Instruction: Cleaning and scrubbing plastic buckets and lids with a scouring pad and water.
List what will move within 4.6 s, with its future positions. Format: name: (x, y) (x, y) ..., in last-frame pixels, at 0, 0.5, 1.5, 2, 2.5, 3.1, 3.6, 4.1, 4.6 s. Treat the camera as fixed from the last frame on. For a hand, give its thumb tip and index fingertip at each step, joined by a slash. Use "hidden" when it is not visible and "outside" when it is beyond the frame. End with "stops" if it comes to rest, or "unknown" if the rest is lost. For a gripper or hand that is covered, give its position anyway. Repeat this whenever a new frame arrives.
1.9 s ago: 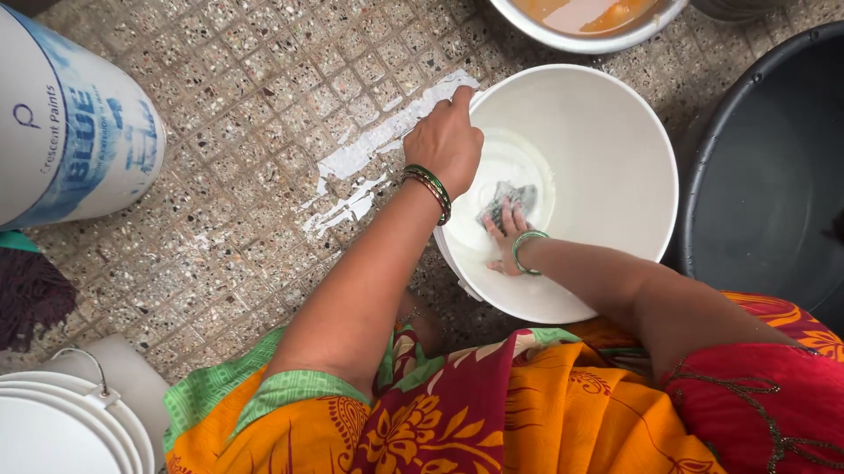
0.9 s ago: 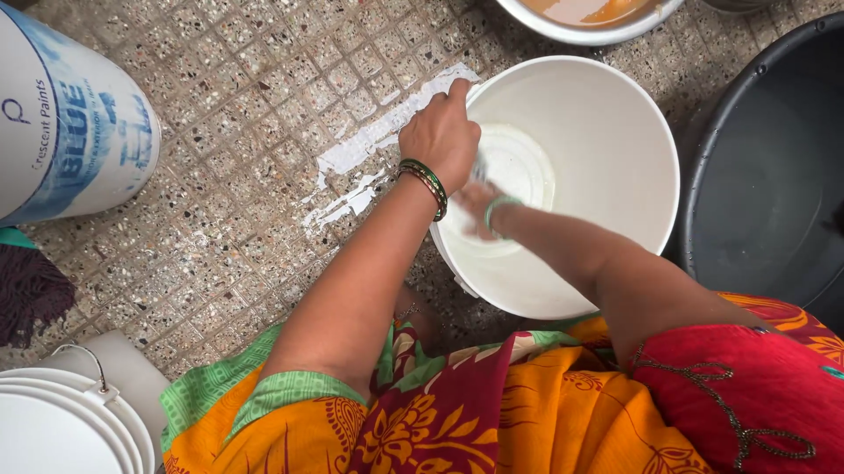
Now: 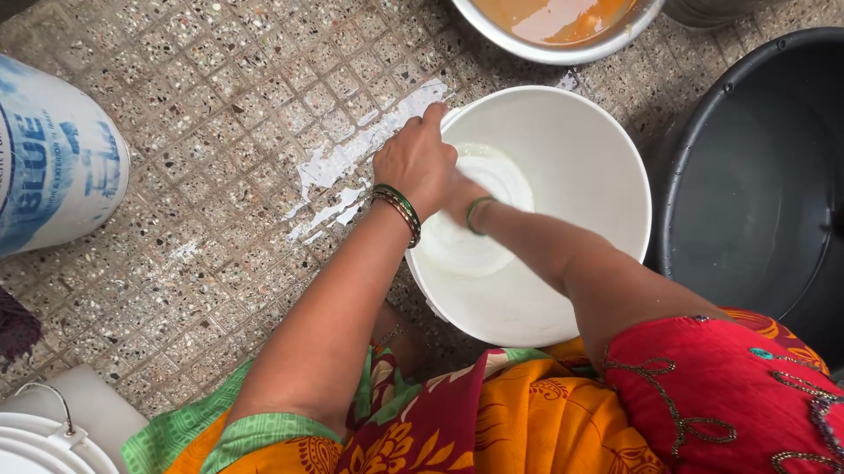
white plastic bucket with wire handle: (530, 215) (527, 211) (431, 225) (423, 228) (420, 222) (413, 210) (420, 213) (425, 220) (415, 225)
grey scouring pad: (468, 200) (440, 236) (462, 193) (420, 211) (434, 182) (457, 164) (480, 168) (505, 176) (480, 147)
left hand: (445, 150)/(438, 110) (434, 148)/(418, 96) (438, 155)/(418, 160) (411, 152)/(390, 159) (421, 154)/(388, 152) (398, 136)/(382, 130) (409, 151)/(390, 148) (401, 150)/(371, 157) (414, 150)/(388, 133)
right hand: (451, 205)/(441, 188) (447, 246)/(434, 232) (473, 193)/(456, 181) (414, 222)/(395, 202) (439, 184)/(426, 163) (456, 195)/(438, 169) (478, 174)/(467, 166) (495, 177)/(492, 156) (485, 157)/(484, 135)

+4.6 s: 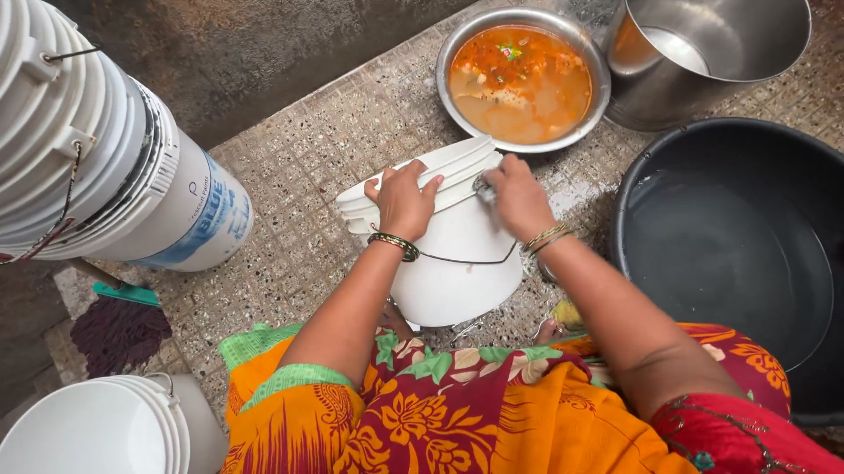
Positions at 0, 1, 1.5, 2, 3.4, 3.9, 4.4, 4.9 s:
grey scouring pad: (485, 188) (488, 185) (469, 188) (469, 193) (460, 181) (449, 217) (450, 224) (559, 272)
right hand: (489, 194)/(488, 182) (500, 185)/(489, 173) (480, 206)/(464, 179) (451, 214)/(451, 196) (466, 191)/(456, 174) (453, 236)/(437, 205) (457, 223)/(449, 208) (560, 264)/(569, 248)

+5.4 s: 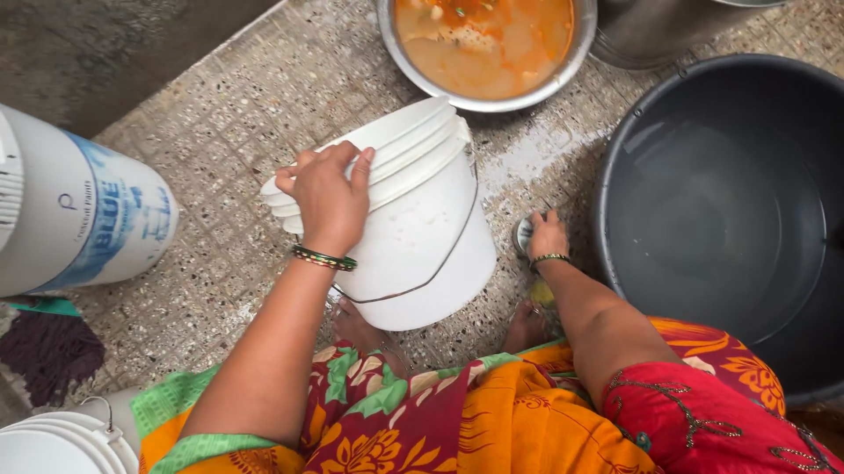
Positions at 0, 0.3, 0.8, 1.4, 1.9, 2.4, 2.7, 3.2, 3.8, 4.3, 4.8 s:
white plastic bucket with wire handle: (389, 217) (385, 229) (388, 232) (395, 230) (398, 233) (370, 234) (368, 229) (371, 220) (379, 233) stops
grey scouring pad: (526, 234) (532, 211) (408, 192) (465, 151) (447, 153) (420, 166) (408, 162) (428, 149) (451, 134) (416, 174) (442, 139)
left hand: (368, 152)/(357, 160) (369, 154)/(360, 159) (375, 155)/(376, 156) (381, 162)/(377, 164) (392, 165)/(384, 165) (398, 158)/(377, 169) (400, 156)/(379, 169) (385, 166)/(388, 155) (378, 160)/(379, 170) (387, 157)/(380, 173) (376, 149)/(369, 179)
right hand: (538, 232)/(532, 220) (534, 208)/(536, 201) (425, 208)/(402, 198) (476, 165)/(460, 154) (464, 164)/(446, 152) (449, 169)/(431, 150) (407, 206)/(395, 190) (426, 193)/(427, 183) (466, 160)/(441, 148) (429, 167)/(414, 151) (447, 159)/(429, 148)

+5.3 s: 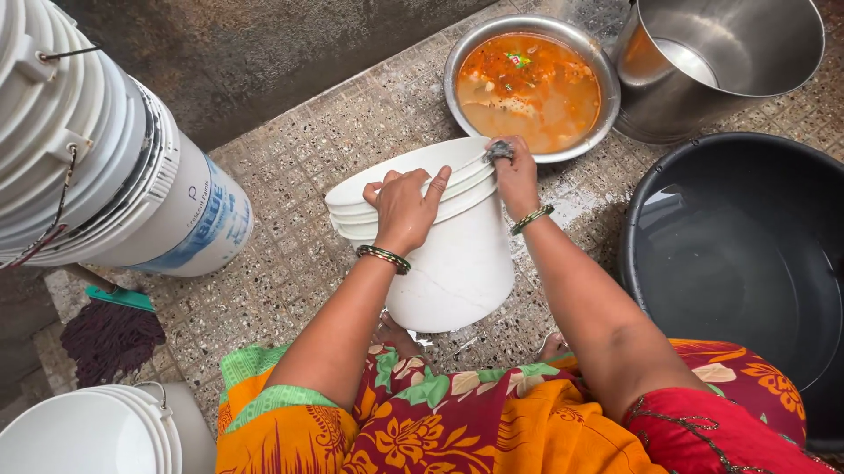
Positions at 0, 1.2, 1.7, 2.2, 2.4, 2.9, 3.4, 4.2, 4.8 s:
white plastic bucket with wire handle: (431, 234) (427, 229) (436, 227) (429, 229) (433, 229) (428, 235) (426, 235) (427, 242) (414, 234)
grey scouring pad: (498, 151) (437, 207) (470, 205) (468, 189) (501, 188) (461, 189) (446, 188) (473, 180) (445, 205)
left hand: (446, 173)/(428, 198) (419, 167)/(415, 172) (415, 170)/(404, 195) (447, 178)/(430, 179) (435, 179)/(430, 174) (448, 174)/(435, 183) (438, 172)/(425, 196) (422, 177)/(412, 192) (418, 178)/(410, 188)
right hand: (486, 164)/(480, 153) (449, 211)/(437, 199) (468, 215)/(461, 202) (478, 198)/(473, 181) (502, 184)/(498, 176) (478, 192)/(463, 180) (459, 197)/(446, 176) (478, 190)/(468, 176) (441, 233)/(428, 206)

